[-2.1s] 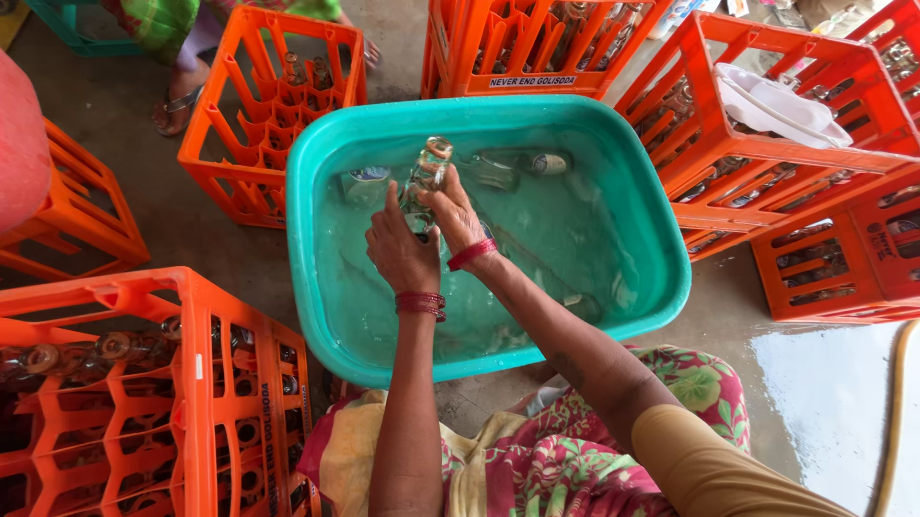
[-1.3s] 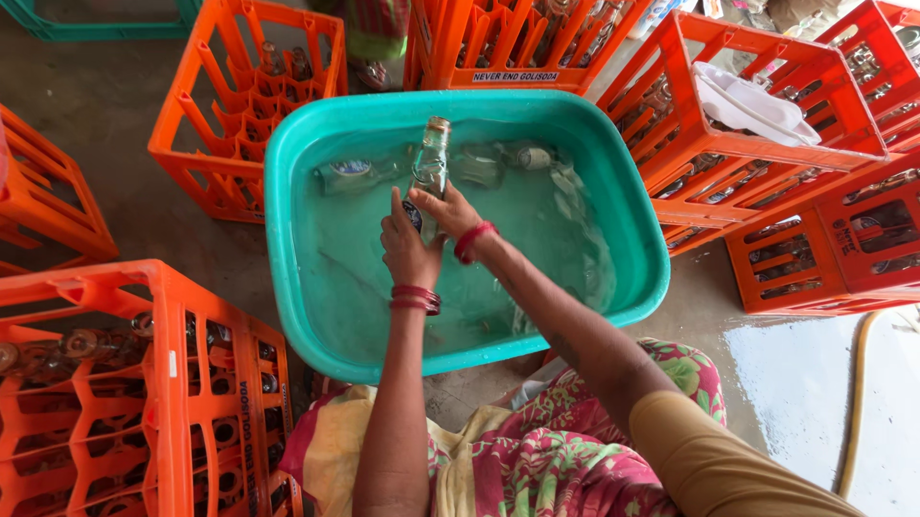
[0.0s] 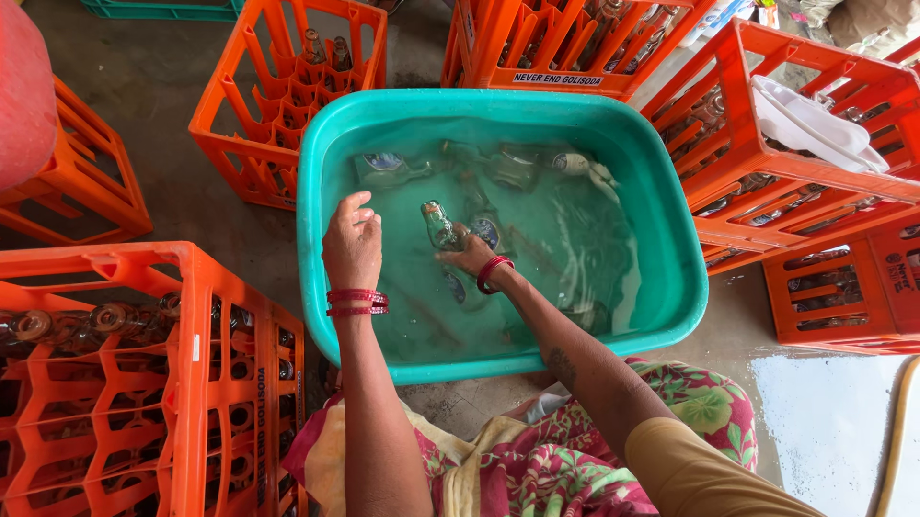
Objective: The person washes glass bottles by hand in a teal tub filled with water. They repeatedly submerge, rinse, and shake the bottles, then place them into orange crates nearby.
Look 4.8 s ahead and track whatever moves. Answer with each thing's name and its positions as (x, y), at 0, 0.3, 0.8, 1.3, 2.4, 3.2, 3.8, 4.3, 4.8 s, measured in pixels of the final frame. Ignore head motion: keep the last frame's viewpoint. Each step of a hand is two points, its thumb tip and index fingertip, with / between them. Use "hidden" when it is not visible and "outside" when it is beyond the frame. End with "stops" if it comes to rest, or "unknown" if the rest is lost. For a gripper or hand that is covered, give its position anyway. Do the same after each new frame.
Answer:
clear glass soda bottle with blue label: (448, 251) (448, 257) (448, 260) (456, 263) (452, 254) (456, 242) (528, 129) (594, 201) (646, 212)
left hand: (375, 216)/(366, 195) (380, 214)/(372, 192) (381, 217)/(373, 195) (384, 218)/(379, 199) (387, 215)/(379, 195) (386, 215)/(379, 194) (383, 210)/(377, 189) (390, 215)/(386, 195) (449, 226)/(446, 208)
right hand: (440, 258)/(447, 231) (437, 266)/(439, 241) (437, 268)/(440, 242) (440, 271)/(442, 248) (440, 263)/(446, 236) (429, 241)/(442, 214) (532, 114)/(526, 94) (572, 213)/(557, 167) (626, 232)/(602, 179)

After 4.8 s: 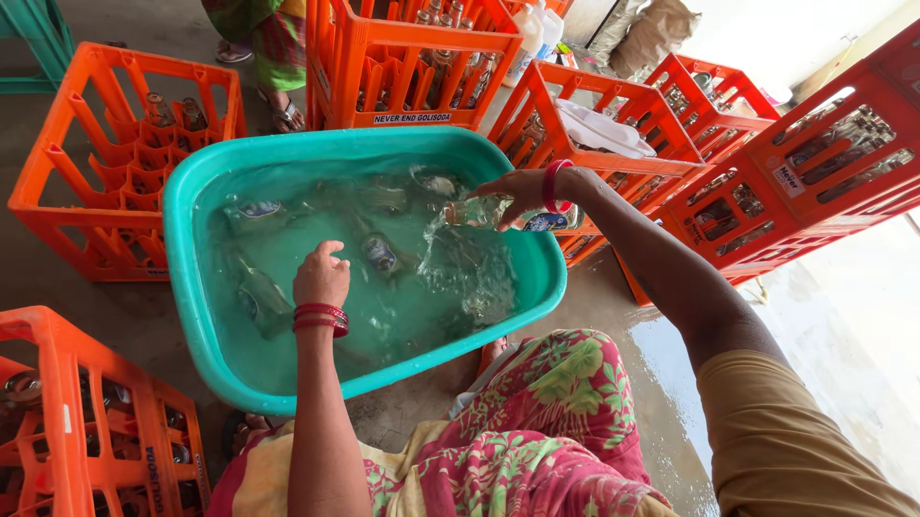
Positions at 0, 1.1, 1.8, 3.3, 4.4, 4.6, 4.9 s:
clear glass soda bottle with blue label: (510, 214) (466, 228) (404, 206) (504, 193) (528, 178) stops
left hand: (344, 262)/(338, 245) (476, 301)/(467, 259) (455, 267)/(406, 236) (437, 312)/(439, 292) stops
right hand: (499, 233)/(470, 194) (438, 237)/(408, 205) (385, 202)/(403, 165) (477, 189)/(470, 163) (501, 175)/(489, 153) (502, 176)/(489, 157) (506, 174)/(498, 152)

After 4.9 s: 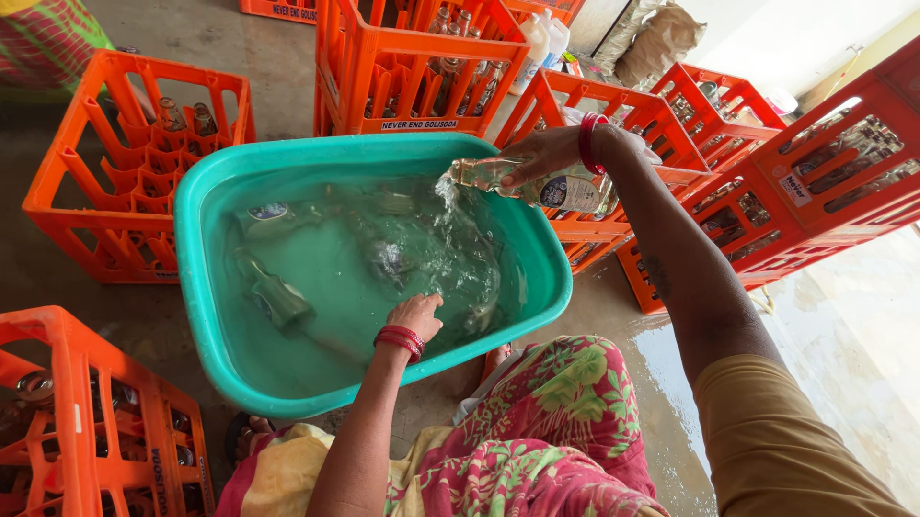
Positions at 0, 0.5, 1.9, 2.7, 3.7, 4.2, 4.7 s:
clear glass soda bottle with blue label: (532, 184) (538, 183) (385, 281) (394, 301) stops
left hand: (437, 322)/(438, 302) (436, 324)/(437, 303) (327, 279)/(329, 268) (336, 285)/(322, 269) stops
right hand: (508, 183)/(501, 161) (509, 183)/(501, 166) (367, 270)/(379, 266) (390, 305)/(381, 280) stops

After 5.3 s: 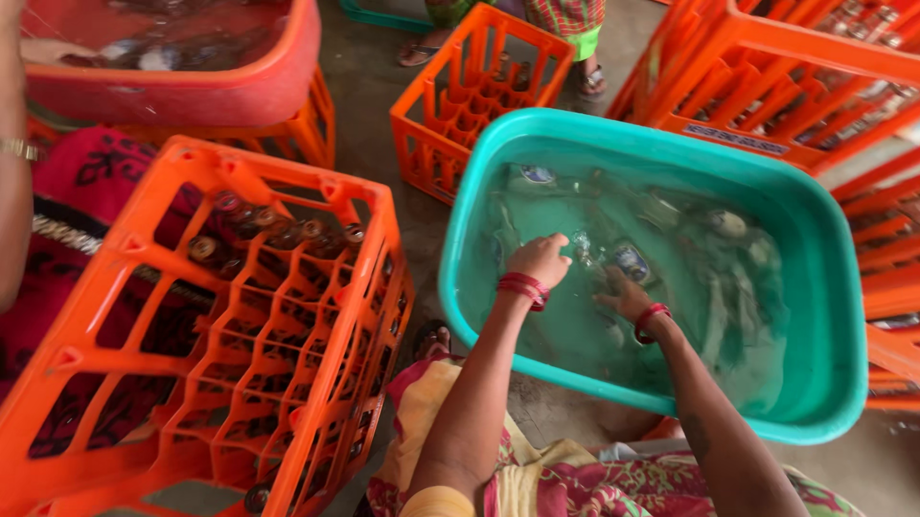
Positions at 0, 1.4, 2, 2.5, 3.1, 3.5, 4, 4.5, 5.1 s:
clear glass soda bottle with blue label: (609, 292) (685, 197) (727, 258) (769, 273) (793, 261) (805, 255) (823, 246) (818, 237) (819, 231)
right hand: (593, 297)/(604, 265) (690, 191)/(697, 158) (713, 250)/(706, 207) (746, 264)/(735, 223) (766, 255)/(752, 209) (776, 250)/(759, 205) (788, 243)/(763, 198) (781, 237)/(760, 186) (776, 236)/(747, 184)

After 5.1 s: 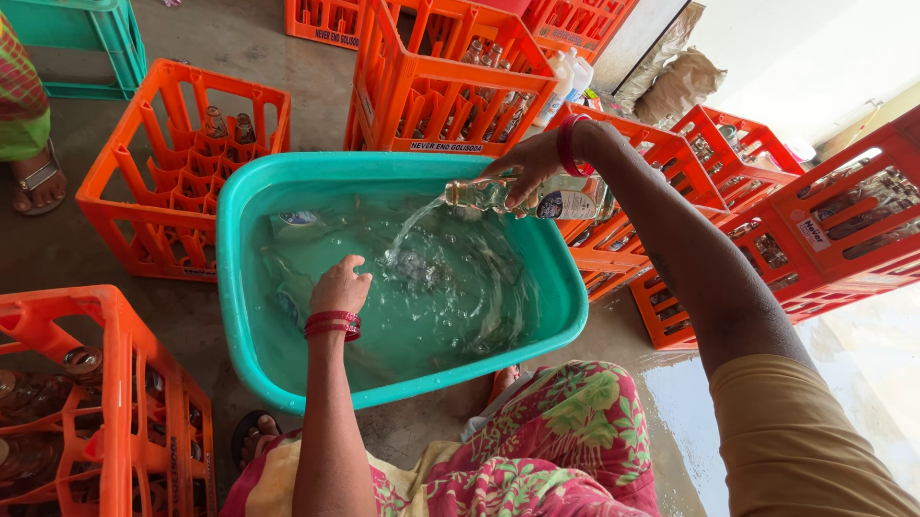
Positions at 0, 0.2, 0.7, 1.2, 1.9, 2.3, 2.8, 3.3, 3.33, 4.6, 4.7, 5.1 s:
clear glass soda bottle with blue label: (529, 198) (528, 197) (503, 203) (466, 214) (450, 214) (468, 237) (497, 261) (507, 273) (508, 273) (419, 306) stops
left hand: (366, 276)/(357, 260) (368, 275)/(359, 260) (371, 276)/(363, 260) (412, 241)/(428, 231) (396, 237)/(393, 216) (410, 251)/(397, 213) (438, 275)/(429, 236) (445, 265)/(429, 228) (445, 265)/(429, 229) (382, 297)/(356, 280) stops
right hand: (507, 210)/(475, 179) (508, 210)/(475, 181) (498, 221)/(460, 192) (479, 234)/(436, 207) (503, 235)/(458, 170) (520, 260)/(510, 203) (559, 268)/(541, 247) (558, 306)/(558, 280) (553, 309)/(558, 279) (421, 327)/(418, 293) stops

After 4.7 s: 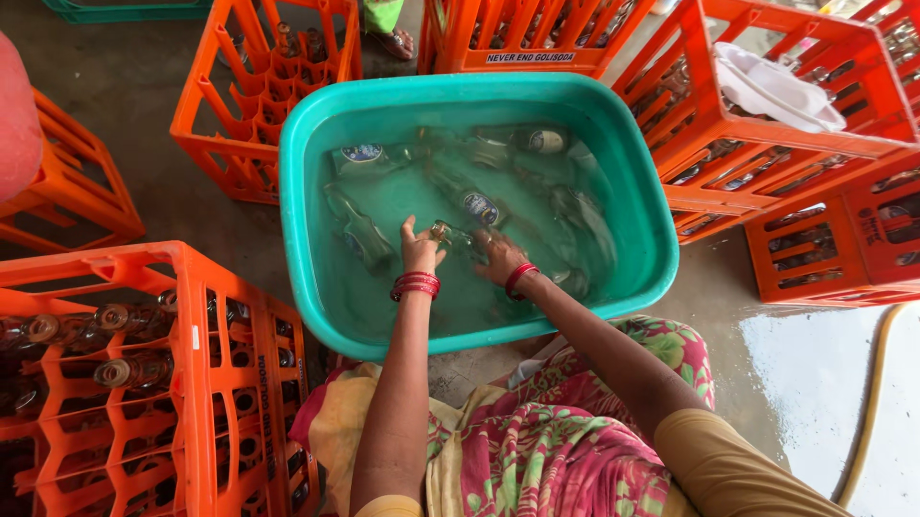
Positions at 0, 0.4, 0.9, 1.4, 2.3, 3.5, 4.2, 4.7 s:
clear glass soda bottle with blue label: (473, 247) (475, 246) (476, 248) (482, 241) (488, 245) (486, 244) (483, 245) (514, 197)
left hand: (438, 236)/(414, 218) (435, 238)/(413, 216) (437, 242)/(417, 211) (454, 231)/(437, 200) (448, 228)/(436, 209) (450, 252)/(452, 248) (403, 224)/(407, 210) (394, 199)/(393, 182)
right hand: (477, 270)/(477, 233) (478, 270)/(481, 235) (478, 269)/(480, 232) (473, 262)/(477, 222) (482, 260)/(477, 223) (483, 263)/(488, 227) (482, 266)/(483, 230) (514, 207)/(510, 181)

